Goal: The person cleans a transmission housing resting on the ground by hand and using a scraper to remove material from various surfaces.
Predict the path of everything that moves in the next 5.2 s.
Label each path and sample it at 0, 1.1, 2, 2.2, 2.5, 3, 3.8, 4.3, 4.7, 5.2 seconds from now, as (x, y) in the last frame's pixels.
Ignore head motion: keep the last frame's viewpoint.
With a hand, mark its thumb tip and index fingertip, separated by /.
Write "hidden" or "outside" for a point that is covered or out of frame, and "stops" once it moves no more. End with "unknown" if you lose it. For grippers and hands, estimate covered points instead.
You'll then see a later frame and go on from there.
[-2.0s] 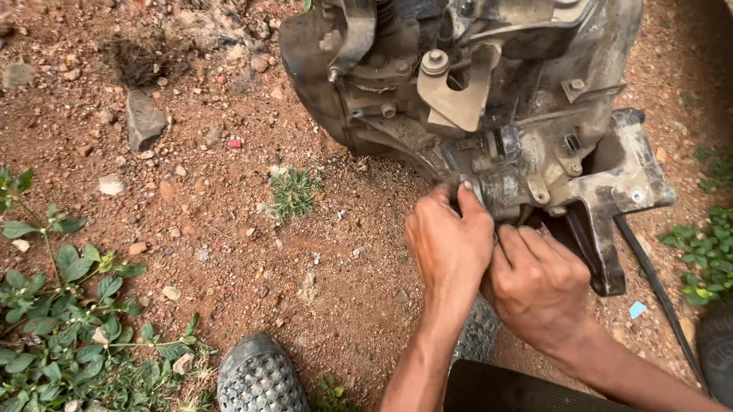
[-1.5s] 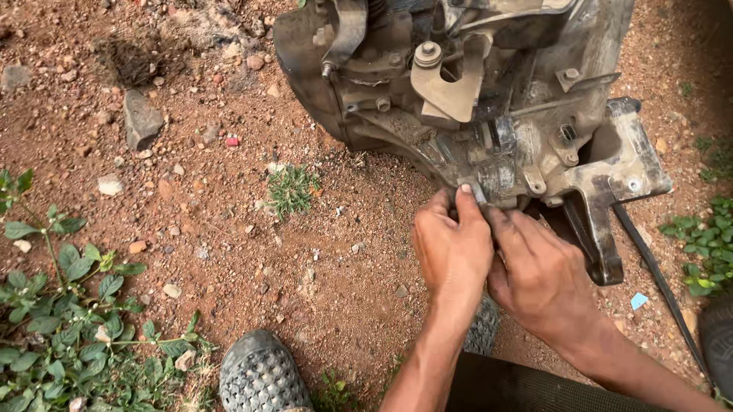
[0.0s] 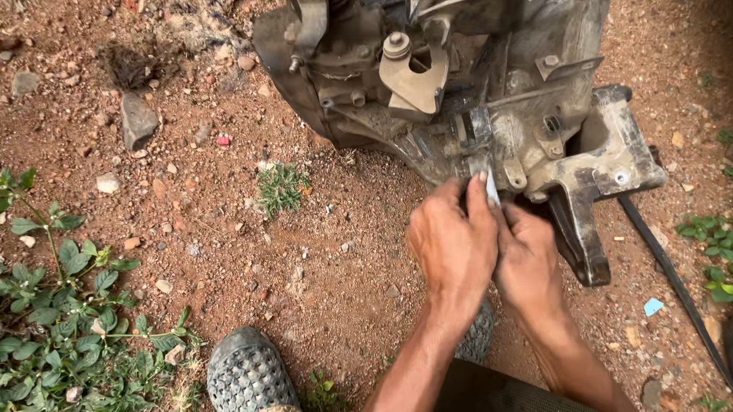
flat metal scraper blade: (493, 193) (512, 164) (484, 169) (480, 195) (468, 181) (473, 173) (502, 184) (494, 197) (499, 163) (548, 149)
left hand: (477, 172)/(471, 190) (501, 173)/(509, 184) (468, 176)/(478, 189) (468, 195)/(476, 200) (452, 177)/(452, 193) (464, 176)/(464, 188) (479, 175)/(478, 188) (489, 178)/(485, 186) (489, 175)/(493, 191) (487, 191)/(493, 198)
right hand: (487, 200)/(476, 218) (521, 179)/(540, 188) (486, 173)/(508, 183) (488, 208)/(491, 225) (469, 198)/(459, 216) (481, 194)/(468, 206) (496, 197)/(476, 206) (501, 201)/(481, 214) (507, 186)/(489, 203) (542, 167)/(553, 145)

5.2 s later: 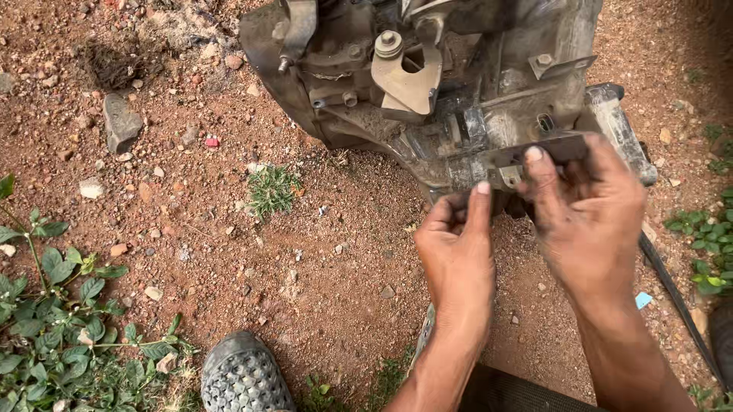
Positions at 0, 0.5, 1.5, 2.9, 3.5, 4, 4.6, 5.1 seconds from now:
flat metal scraper blade: (541, 150) (511, 157) (477, 106) (519, 142) (476, 149) (468, 139) (558, 106) (494, 74)
left hand: (481, 193)/(487, 199) (425, 181)/(417, 167) (417, 173)/(419, 162) (404, 172)/(408, 164) (400, 168)/(406, 161) (400, 162)/(407, 159) (452, 166)/(448, 148) (425, 158)/(420, 145)
right hand: (536, 168)/(546, 145) (487, 153)/(505, 149) (456, 136)/(459, 138) (501, 172)/(505, 166) (489, 168)/(502, 174) (477, 165)/(496, 163) (550, 142)/(548, 125) (492, 120)/(495, 119)

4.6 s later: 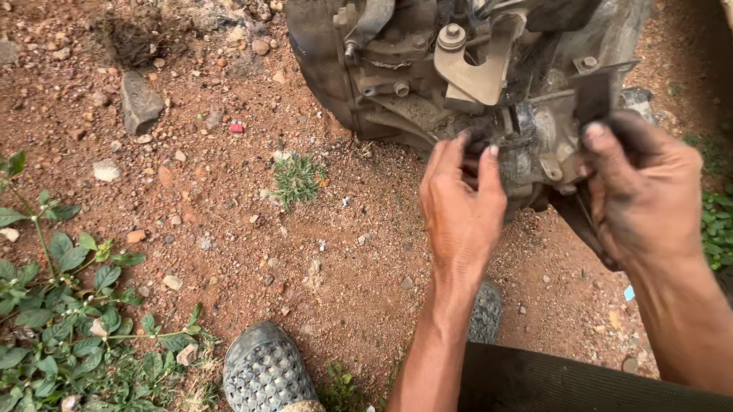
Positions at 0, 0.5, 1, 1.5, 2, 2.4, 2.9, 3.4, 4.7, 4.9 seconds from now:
flat metal scraper blade: (593, 101) (523, 70) (521, 75) (530, 93) (518, 86) (500, 150) (462, 119) (476, 133) (466, 132) (465, 125)
left hand: (483, 155)/(477, 138) (457, 146)/(448, 134) (451, 147)/(448, 136) (450, 144)/(448, 135) (453, 147)/(449, 134) (500, 175)/(502, 153) (464, 133)/(455, 112) (470, 145)/(467, 123) (463, 130)/(461, 132) (464, 118)/(456, 117)
right hand: (585, 134)/(581, 118) (519, 113)/(519, 113) (520, 120)/(532, 125) (515, 118)/(511, 112) (514, 130)/(513, 122) (513, 183)/(509, 162) (536, 150)/(539, 133) (533, 149)/(536, 135) (522, 156)/(529, 144) (520, 158)/(526, 143)

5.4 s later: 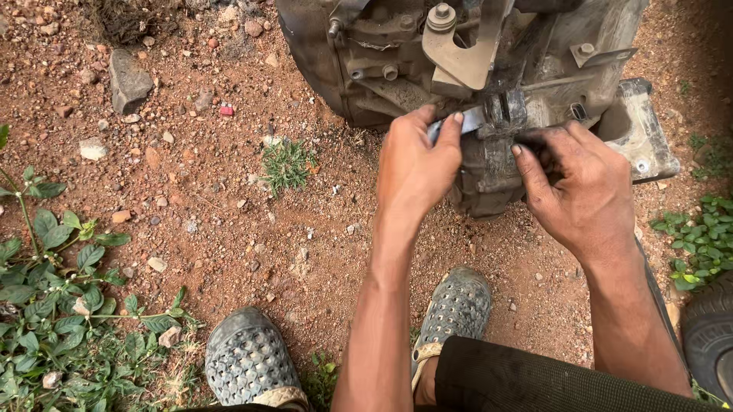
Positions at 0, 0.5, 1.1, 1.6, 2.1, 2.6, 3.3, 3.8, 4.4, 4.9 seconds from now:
flat metal scraper blade: (455, 125) (463, 120) (468, 135) (473, 148) (488, 167) (526, 164) (524, 156) (514, 148) (506, 173) (466, 153)
left hand: (458, 117)/(454, 116) (460, 113)/(450, 117) (469, 128)/(460, 127) (477, 155)/(472, 150) (480, 182)/(486, 188) (525, 179)/(534, 175) (520, 169)/(528, 160) (512, 163)/(519, 158) (512, 182)/(522, 177) (467, 158)/(476, 170)
right hand: (518, 154)/(525, 138) (517, 153)/(526, 140) (522, 156)/(531, 145) (528, 158)/(534, 144) (536, 179)/(536, 163) (538, 167)/(540, 157) (513, 149)/(516, 145) (510, 142)/(517, 142) (517, 173)/(514, 164) (526, 193)/(528, 170)

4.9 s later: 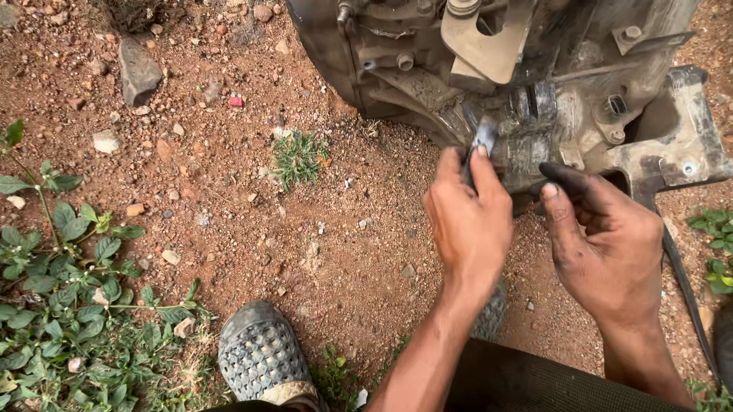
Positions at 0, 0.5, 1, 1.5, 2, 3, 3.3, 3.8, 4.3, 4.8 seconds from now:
flat metal scraper blade: (480, 148) (475, 169) (425, 145) (422, 106) (441, 129) (443, 129) (450, 148) (456, 151) (481, 172) (474, 162)
left hand: (480, 153)/(491, 166) (468, 154)/(476, 169) (425, 157)/(435, 158) (415, 119)/(412, 123) (433, 130)/(439, 128) (440, 148)/(441, 156) (447, 161)/(448, 174) (457, 162)/(456, 173) (476, 178)/(482, 183) (477, 177)/(482, 186)
right hand: (547, 192)/(550, 167) (531, 206)/(532, 180) (504, 216)/(502, 194) (480, 222)/(475, 199) (463, 229)/(456, 206) (603, 113)/(633, 76) (590, 108)/(612, 89) (588, 104)/(606, 95) (585, 104)/(601, 88) (589, 111)/(604, 98)

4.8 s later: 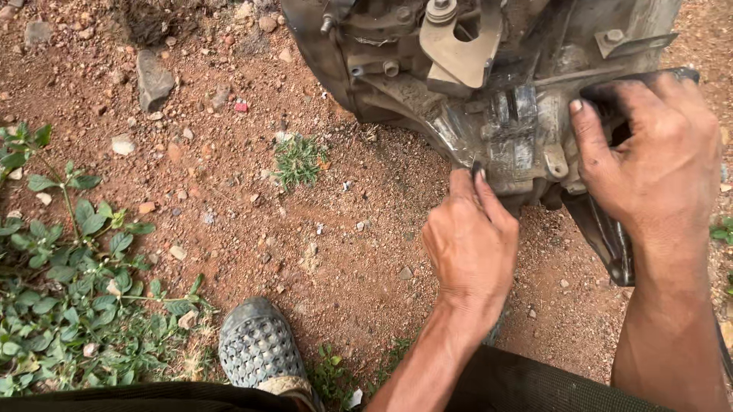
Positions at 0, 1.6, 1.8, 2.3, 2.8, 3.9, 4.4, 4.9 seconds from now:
flat metal scraper blade: (475, 169) hidden (466, 135) (477, 150) (459, 116) (433, 146) (439, 151) (449, 155)
left hand: (477, 184)/(484, 192) (505, 172)/(502, 155) (468, 154)/(469, 139) (478, 159)/(476, 152) (466, 125)/(464, 127) (433, 142)/(437, 148) (445, 152)/(448, 161) (462, 157)/(455, 167)

